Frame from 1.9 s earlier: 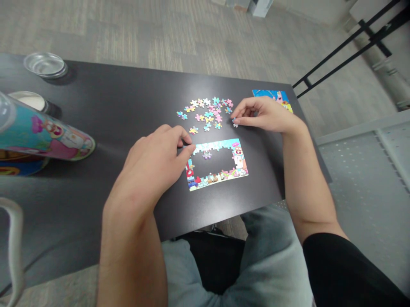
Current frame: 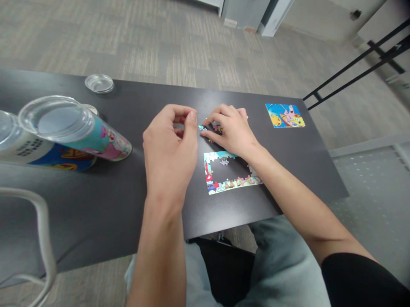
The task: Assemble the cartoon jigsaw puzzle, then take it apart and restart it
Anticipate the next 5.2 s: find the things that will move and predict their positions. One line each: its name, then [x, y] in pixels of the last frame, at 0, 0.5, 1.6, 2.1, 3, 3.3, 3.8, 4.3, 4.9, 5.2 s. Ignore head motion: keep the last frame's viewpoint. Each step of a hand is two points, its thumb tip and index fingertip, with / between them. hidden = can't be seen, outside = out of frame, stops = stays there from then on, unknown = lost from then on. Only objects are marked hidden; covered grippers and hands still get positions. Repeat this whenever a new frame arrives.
turquoise puzzle piece: [201, 128] [201, 128] [207, 132] [220, 162] stops
left hand: [191, 112]/[197, 115] [182, 111]/[193, 114] [191, 111]/[195, 119] [200, 118]/[201, 118] [204, 119]/[203, 120] [206, 120]/[204, 120] [204, 121]/[204, 121] [206, 124]/[206, 121] [206, 127]/[204, 125] [209, 127]/[206, 126]
right hand: [205, 129]/[201, 128] [206, 134]/[200, 127] [203, 141]/[204, 133] [218, 165]/[224, 159] [218, 172]/[222, 161] [218, 172]/[223, 161] [219, 168]/[223, 162] [229, 127]/[238, 127] [230, 122]/[231, 116] [224, 116]/[224, 113]

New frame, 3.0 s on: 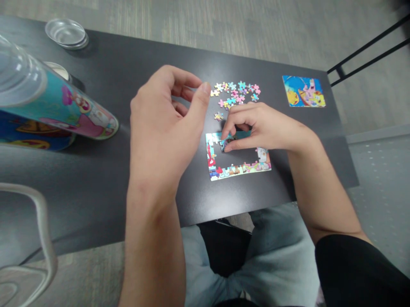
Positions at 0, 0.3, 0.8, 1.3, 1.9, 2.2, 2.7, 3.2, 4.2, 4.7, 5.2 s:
light blue puzzle piece: [233, 86] [233, 86] [233, 86] [233, 86] [233, 86] [233, 86] [230, 89] [218, 135] [217, 144] stops
left hand: [207, 86]/[205, 89] [209, 87]/[206, 88] [207, 90]/[207, 89] [209, 93]/[208, 90] [209, 99]/[207, 96] [212, 99]/[209, 97] [213, 97]/[208, 99] [208, 124]/[205, 117] [209, 146]/[208, 127] [210, 142]/[206, 123] [211, 142]/[206, 123]
right hand: [221, 156]/[225, 144] [221, 156]/[227, 144] [222, 152]/[227, 145] [237, 102]/[247, 102] [237, 98]/[238, 90] [229, 90]/[230, 86] [224, 92]/[233, 88] [219, 143]/[219, 134] [215, 147]/[222, 139] [216, 148]/[219, 138] [218, 147]/[219, 137]

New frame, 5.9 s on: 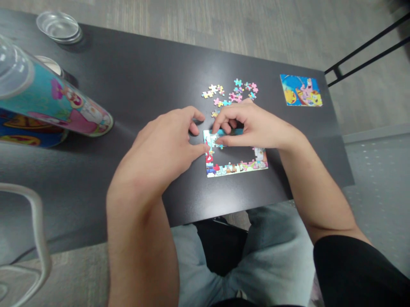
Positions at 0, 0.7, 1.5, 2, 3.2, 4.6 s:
pink and purple puzzle piece: [233, 96] [233, 96] [233, 96] [238, 93] [234, 141] [233, 141]
left hand: [204, 146]/[205, 124] [205, 137]/[203, 120] [203, 137]/[200, 122] [210, 131]/[202, 122] [211, 133]/[205, 119] [213, 133]/[204, 118]
right hand: [212, 147]/[216, 138] [226, 96]/[237, 96] [241, 93]/[238, 90] [239, 98]/[242, 93] [232, 147]/[236, 139] [230, 150]/[234, 140]

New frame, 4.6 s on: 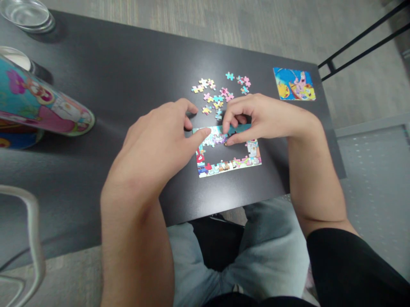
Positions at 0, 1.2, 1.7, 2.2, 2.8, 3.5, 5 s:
teal and red puzzle piece: [240, 80] [240, 80] [240, 80] [239, 86] [235, 93] [217, 129] [205, 157]
left hand: [204, 130]/[195, 115] [191, 132]/[194, 119] [193, 129]/[196, 118] [194, 122]/[196, 117] [190, 116]/[196, 119] [188, 118]/[196, 116] [190, 137]/[199, 113]
right hand: [223, 148]/[227, 136] [245, 84]/[248, 83] [244, 84]/[242, 77] [238, 94]/[237, 89] [229, 102]/[238, 93] [214, 137]/[211, 127] [214, 162]/[216, 162]

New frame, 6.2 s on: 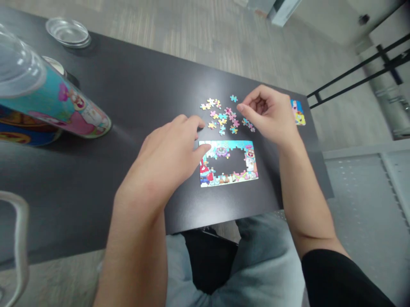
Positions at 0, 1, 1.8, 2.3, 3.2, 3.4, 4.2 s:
aqua patterned puzzle piece: [222, 130] [222, 129] [210, 162] stops
left hand: [201, 145]/[205, 131] [204, 143]/[203, 131] [195, 148]/[204, 132] [197, 147]/[202, 130] [198, 148]/[204, 132] [197, 148]/[203, 133] [203, 151]/[205, 141]
right hand: [233, 108]/[242, 111] [221, 136]/[225, 127] [214, 168]/[215, 162] [213, 166]/[215, 162] [208, 160]/[217, 150] [211, 151]/[220, 145] [218, 137]/[223, 132]

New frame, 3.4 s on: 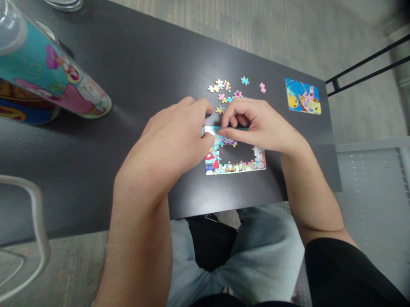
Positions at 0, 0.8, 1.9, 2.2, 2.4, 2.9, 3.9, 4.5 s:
yellow puzzle piece: [233, 106] [233, 106] [233, 106] [233, 106] [233, 106] [231, 108] [262, 91] [258, 95]
left hand: [202, 134]/[209, 119] [209, 137]/[211, 127] [209, 133]/[206, 129] [210, 131]/[205, 127] [209, 131]/[206, 127] [210, 130]/[206, 127] stops
right hand: [217, 138]/[226, 131] [225, 122]/[231, 118] [252, 96]/[261, 93] [231, 109]/[231, 104] [236, 105]/[235, 105] [231, 113]/[235, 110] [250, 87]/[256, 84] [230, 105]/[241, 99]

